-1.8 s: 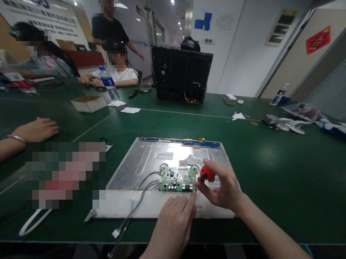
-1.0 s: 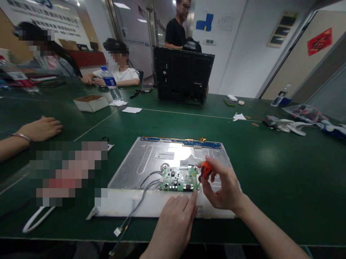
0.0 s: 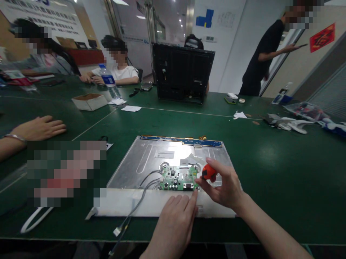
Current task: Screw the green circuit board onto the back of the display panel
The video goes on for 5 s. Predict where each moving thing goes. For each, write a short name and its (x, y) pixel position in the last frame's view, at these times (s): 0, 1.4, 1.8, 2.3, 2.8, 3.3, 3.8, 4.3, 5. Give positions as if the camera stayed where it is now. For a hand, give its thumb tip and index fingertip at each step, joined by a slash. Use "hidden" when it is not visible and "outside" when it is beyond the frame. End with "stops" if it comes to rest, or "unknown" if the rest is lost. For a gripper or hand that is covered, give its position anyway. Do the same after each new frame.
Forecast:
right hand: (160, 181)/(166, 162) (166, 179)/(168, 160) (160, 180)/(166, 160) (163, 178)/(168, 160) (163, 180)/(168, 160) (165, 177)/(170, 159) (166, 176)/(169, 158) (163, 177)/(169, 158) (167, 176)/(173, 157)

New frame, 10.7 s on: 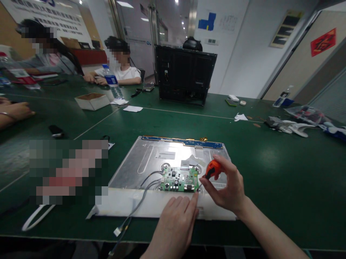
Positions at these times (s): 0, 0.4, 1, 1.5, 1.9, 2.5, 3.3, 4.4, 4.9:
left hand: (154, 212)/(160, 196) (154, 212)/(160, 196) (154, 211)/(160, 202) (156, 192)/(160, 188) (154, 189)/(159, 188) stops

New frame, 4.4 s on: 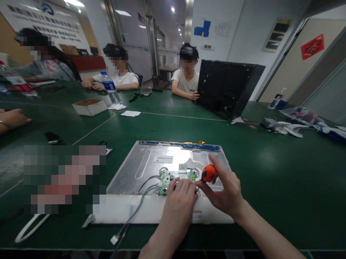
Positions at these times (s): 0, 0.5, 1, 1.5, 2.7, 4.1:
orange-handled screwdriver: (208, 176) (206, 177) (206, 175) (209, 176) (208, 176) (218, 175)
right hand: (160, 182)/(170, 158) (164, 184)/(167, 163) (164, 183)/(167, 162) (166, 186)/(171, 161) (162, 182)/(168, 161) (171, 181)/(179, 162)

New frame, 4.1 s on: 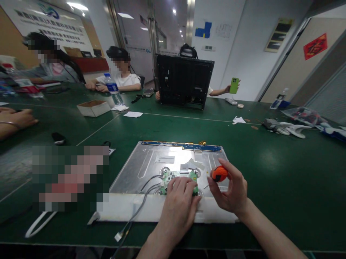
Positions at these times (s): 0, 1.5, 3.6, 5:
orange-handled screwdriver: (218, 176) (224, 201) (296, 168) hidden
display panel with green circuit board: (174, 181) (181, 187) (272, 182) (281, 179)
left hand: (155, 196)/(159, 190) (93, 183)/(88, 174) (191, 213)/(182, 179) (213, 212)/(200, 176)
right hand: (172, 181)/(180, 163) (175, 192)/(172, 184) (245, 166)/(244, 168) unknown

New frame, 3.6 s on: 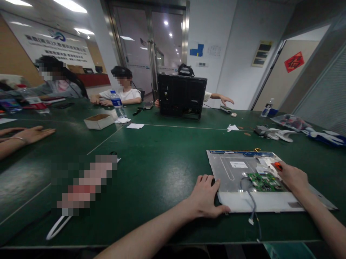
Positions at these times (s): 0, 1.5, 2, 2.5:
orange-handled screwdriver: (279, 167) hidden hidden (250, 181)
display panel with green circuit board: (257, 178) (261, 174) (256, 172) (252, 170)
left hand: (191, 214)/(182, 183) (211, 211)/(198, 179) (213, 212)/(199, 181) (215, 212)/(205, 186)

